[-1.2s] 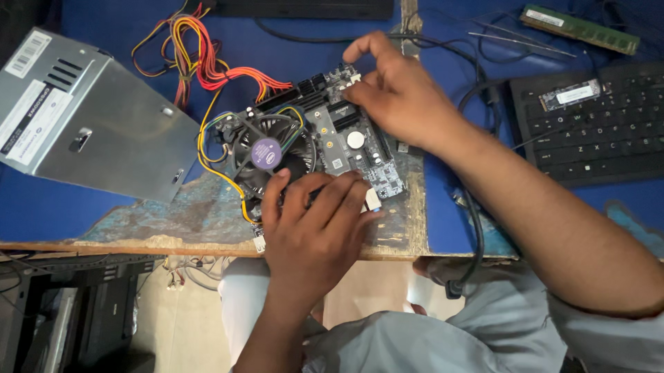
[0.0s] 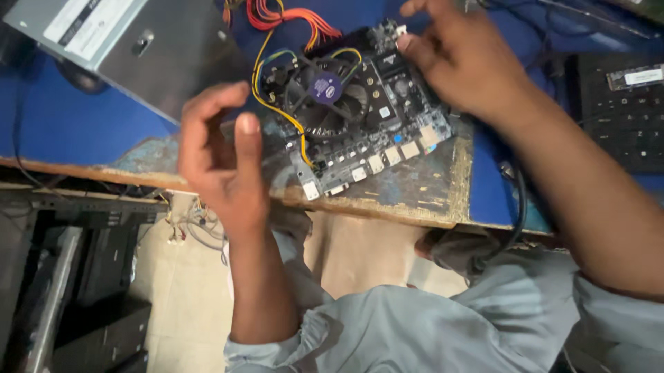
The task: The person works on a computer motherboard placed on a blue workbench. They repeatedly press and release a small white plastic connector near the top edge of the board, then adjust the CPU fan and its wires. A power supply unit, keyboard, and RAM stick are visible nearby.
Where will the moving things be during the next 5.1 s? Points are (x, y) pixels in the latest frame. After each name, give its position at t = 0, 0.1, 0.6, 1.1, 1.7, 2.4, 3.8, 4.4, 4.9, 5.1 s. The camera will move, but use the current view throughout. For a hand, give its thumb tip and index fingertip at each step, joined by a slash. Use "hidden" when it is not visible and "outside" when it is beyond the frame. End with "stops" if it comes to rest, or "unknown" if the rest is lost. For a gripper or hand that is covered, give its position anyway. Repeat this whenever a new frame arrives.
left hand: (247, 112)/(235, 97) (251, 110)/(240, 93) (278, 124)/(273, 127) (308, 152)/(302, 137) (312, 190)/(297, 142) (341, 205)/(283, 107) (344, 197)/(279, 117) (326, 169)/(277, 109) (296, 116)/(264, 104) (255, 108)/(248, 93)
right hand: (401, 42)/(408, 12) (405, 38)/(413, 7) (377, 131)/(387, 107) (387, 129)/(389, 108) (393, 142)/(398, 116) (378, 137)/(373, 65) (380, 139)/(375, 71) (375, 133)/(380, 64) (441, 94)/(470, 58) (447, 137)/(471, 100)

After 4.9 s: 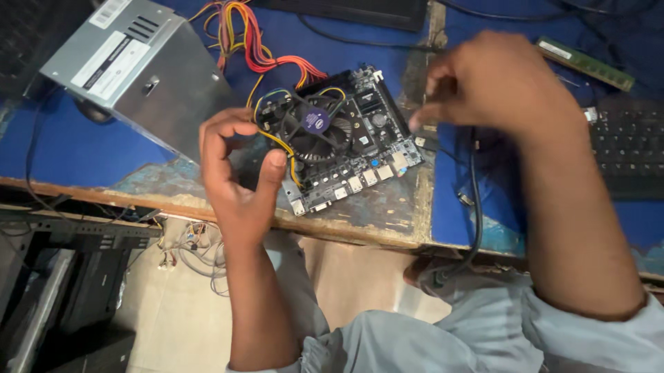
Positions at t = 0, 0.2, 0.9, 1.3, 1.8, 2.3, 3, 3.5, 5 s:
black motherboard with CPU fan: (334, 137) (332, 139) (330, 133) (331, 133) (330, 129) (329, 110) stops
black USB cable plug: (425, 143) (425, 143) (425, 143) (425, 143) (425, 143) (425, 143) (428, 154) (413, 120) (414, 117)
left hand: (282, 146)/(254, 135) (246, 138)/(240, 124) (270, 137)/(253, 115) (269, 138)/(251, 116) (268, 139)/(250, 120) (280, 138)/(252, 122) (280, 139)/(253, 124) (287, 139)/(259, 124) (271, 140)/(251, 94)
right hand: (416, 128)/(441, 97) (422, 166)/(443, 133) (420, 144)/(430, 125) (418, 145)/(420, 123) (416, 143)/(416, 122) (403, 80)/(408, 67) (444, 166)/(451, 141) (422, 136)/(421, 114) (413, 128)/(408, 110)

